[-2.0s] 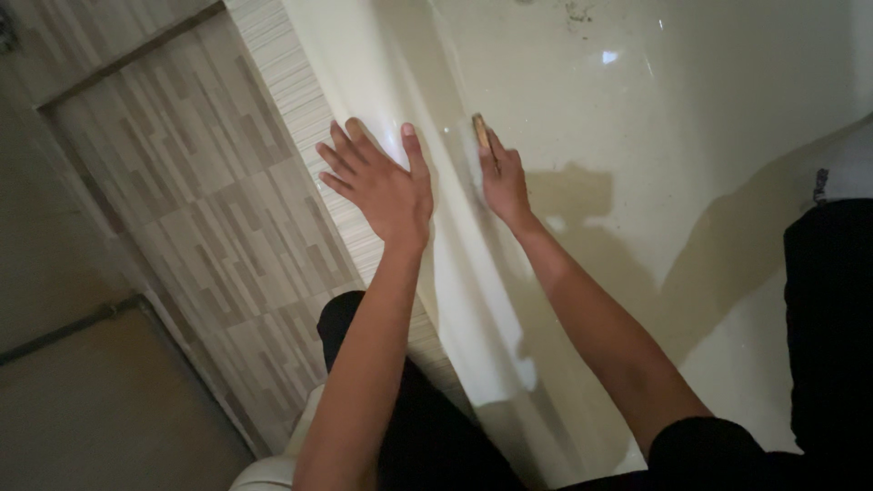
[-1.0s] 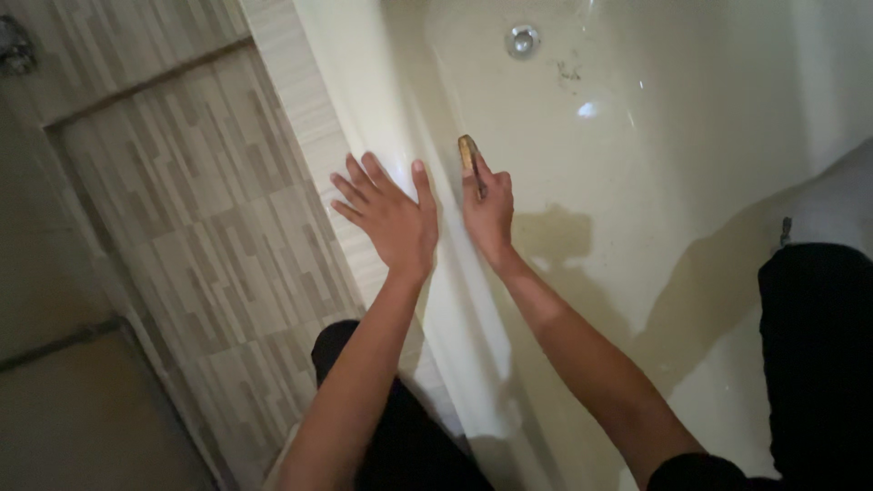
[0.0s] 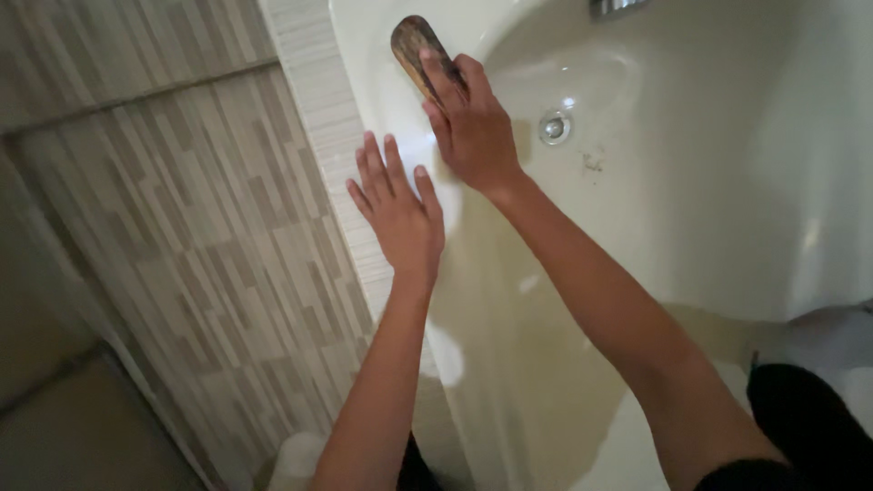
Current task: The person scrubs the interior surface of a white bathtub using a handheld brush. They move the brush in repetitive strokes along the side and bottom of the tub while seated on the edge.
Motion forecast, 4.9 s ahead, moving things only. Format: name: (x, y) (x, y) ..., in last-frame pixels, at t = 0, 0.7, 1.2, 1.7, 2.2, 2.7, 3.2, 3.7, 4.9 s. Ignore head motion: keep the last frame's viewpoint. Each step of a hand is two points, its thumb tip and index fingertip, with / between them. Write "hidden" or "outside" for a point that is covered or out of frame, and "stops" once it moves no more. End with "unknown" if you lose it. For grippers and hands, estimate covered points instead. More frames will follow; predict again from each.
wooden scrub brush: (431, 68) outside (435, 92) (427, 117) (426, 39) (460, 77) (488, 137) (556, 183) outside
left hand: (420, 170)/(388, 138) (412, 170)/(394, 137) (411, 174)/(384, 139) (417, 172)/(392, 141) (440, 178)/(385, 147) (451, 209)/(403, 179) (442, 202)/(404, 172) (448, 163)/(410, 114) (434, 141)/(405, 120)
right hand: (428, 107)/(428, 51) outside (435, 134)/(427, 79) (430, 157)/(419, 104) (425, 86)/(426, 14) (449, 123)/(468, 74) (484, 172)/(501, 129) (553, 201)/(567, 182) outside

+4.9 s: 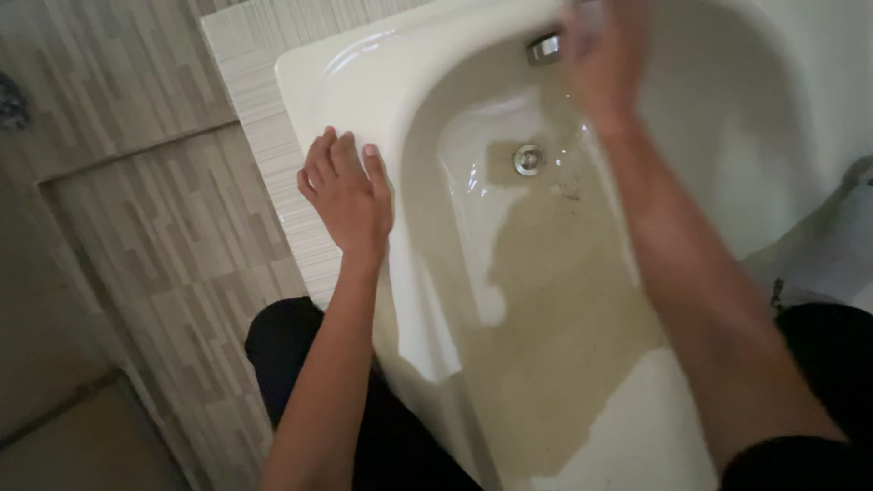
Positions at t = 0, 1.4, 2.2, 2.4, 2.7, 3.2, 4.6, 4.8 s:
wooden scrub brush: (587, 16) (534, 1) (450, 55) outside outside outside outside outside
left hand: (371, 151)/(351, 137) (355, 147)/(313, 128) (351, 149)/(310, 124) (354, 145)/(317, 123) (376, 154)/(356, 127) (317, 152)/(279, 141) (324, 153)/(280, 131) (328, 154)/(289, 135)
right hand: (565, 19)/outside (517, 25)/outside (446, 93)/(465, 42) outside outside outside (420, 34)/outside (418, 29)/outside

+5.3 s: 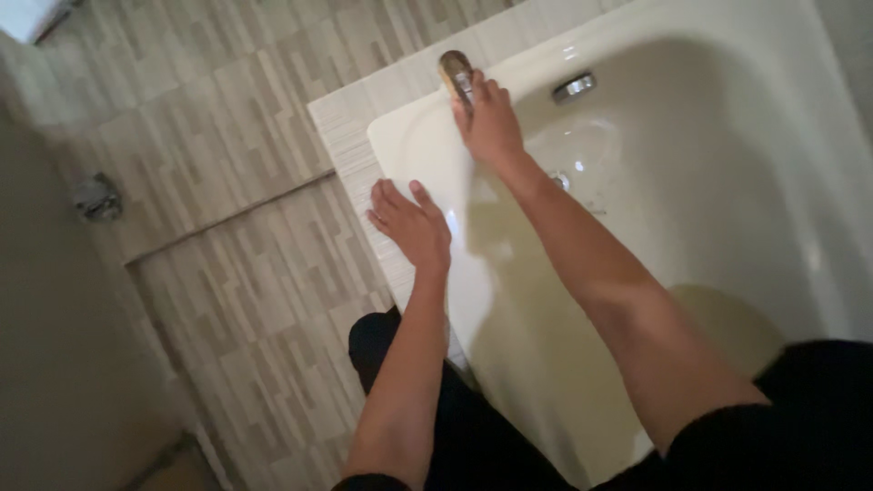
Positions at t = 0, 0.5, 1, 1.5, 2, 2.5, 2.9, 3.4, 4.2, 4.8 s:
wooden scrub brush: (461, 82) (459, 119) (604, 35) (474, 92) (472, 87) (536, 62) outside outside outside outside
left hand: (416, 183)/(387, 179) (425, 179)/(385, 176) (422, 171)/(383, 166) (429, 175)/(390, 165) (428, 174)/(390, 164) (423, 176)/(383, 167) (417, 177)/(378, 164) (452, 172)/(417, 147) outside outside
right hand: (455, 105)/(479, 69) (462, 148)/(473, 100) (584, 54)/(614, 19) (465, 119)/(493, 77) (462, 111)/(490, 68) (528, 94)/(550, 47) (749, 13)/outside outside outside outside

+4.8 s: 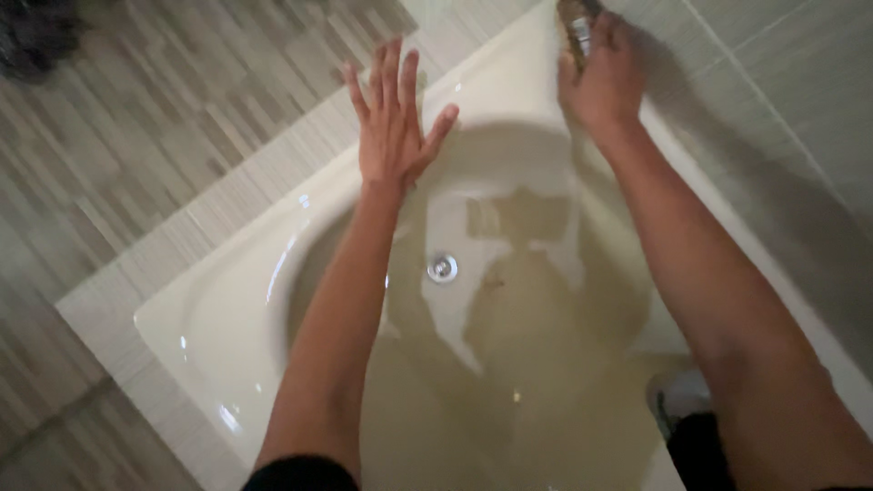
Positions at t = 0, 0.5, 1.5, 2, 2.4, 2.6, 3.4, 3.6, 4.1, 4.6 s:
wooden scrub brush: (581, 30) (665, 190) (266, 325) (351, 240) (565, 165) (616, 171) (302, 337) (306, 287) (306, 289) (306, 305)
left hand: (457, 109)/(411, 56) (307, 340)/(278, 321) (291, 420)/(255, 401) (299, 410)/(256, 395) (288, 407)/(254, 389) (288, 403)/(253, 385) (289, 392)/(254, 379) (288, 393)/(251, 382) stops
right hand: (570, 58)/(612, 13) (646, 214)/(688, 188) (280, 348)/(274, 303) (356, 266)/(363, 226) (553, 174)/(578, 159) (598, 182)/(626, 166) (327, 345)/(301, 312) (317, 316)/(305, 275) (311, 314)/(311, 273) (314, 328)/(308, 285)

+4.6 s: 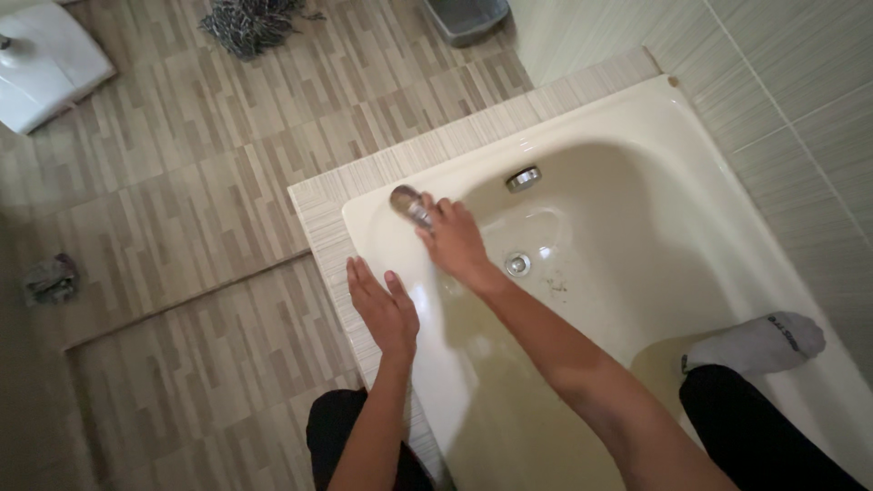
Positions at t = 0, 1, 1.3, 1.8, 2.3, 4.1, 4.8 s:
wooden scrub brush: (416, 211) (389, 210) (394, 222) (404, 243) hidden (401, 290) (383, 307)
left hand: (389, 273)/(357, 258) (391, 271)/(358, 256) (402, 289)/(370, 271) (390, 304)/(362, 288) (393, 324)/(372, 308) (390, 341)/(370, 327) (377, 360)/(368, 339)
right hand: (417, 232)/(422, 195) (401, 227)/(393, 200) (406, 240)/(398, 211) (419, 255)/(408, 238) unknown

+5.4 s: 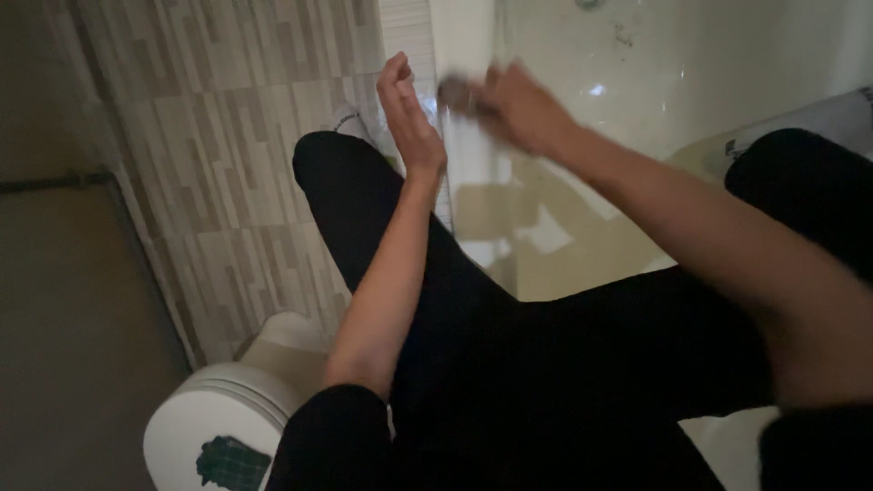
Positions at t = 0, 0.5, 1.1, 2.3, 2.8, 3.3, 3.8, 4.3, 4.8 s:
wooden scrub brush: (471, 101) (489, 86) (505, 154) (514, 98) (511, 82) (512, 92) (504, 115) (507, 115) outside
left hand: (402, 83)/(404, 54) (397, 76)/(408, 53) (400, 72)/(409, 55) (422, 65)/(411, 44) (426, 64)/(414, 44) (431, 67)/(418, 48) (466, 4)/outside outside outside
right hand: (484, 124)/(472, 88) (503, 121)/(497, 83) (488, 178)/(511, 145) (492, 101)/(525, 88) (495, 79)/(522, 70) (497, 81)/(521, 80) (498, 105)/(512, 102) (500, 114)/(517, 102) outside

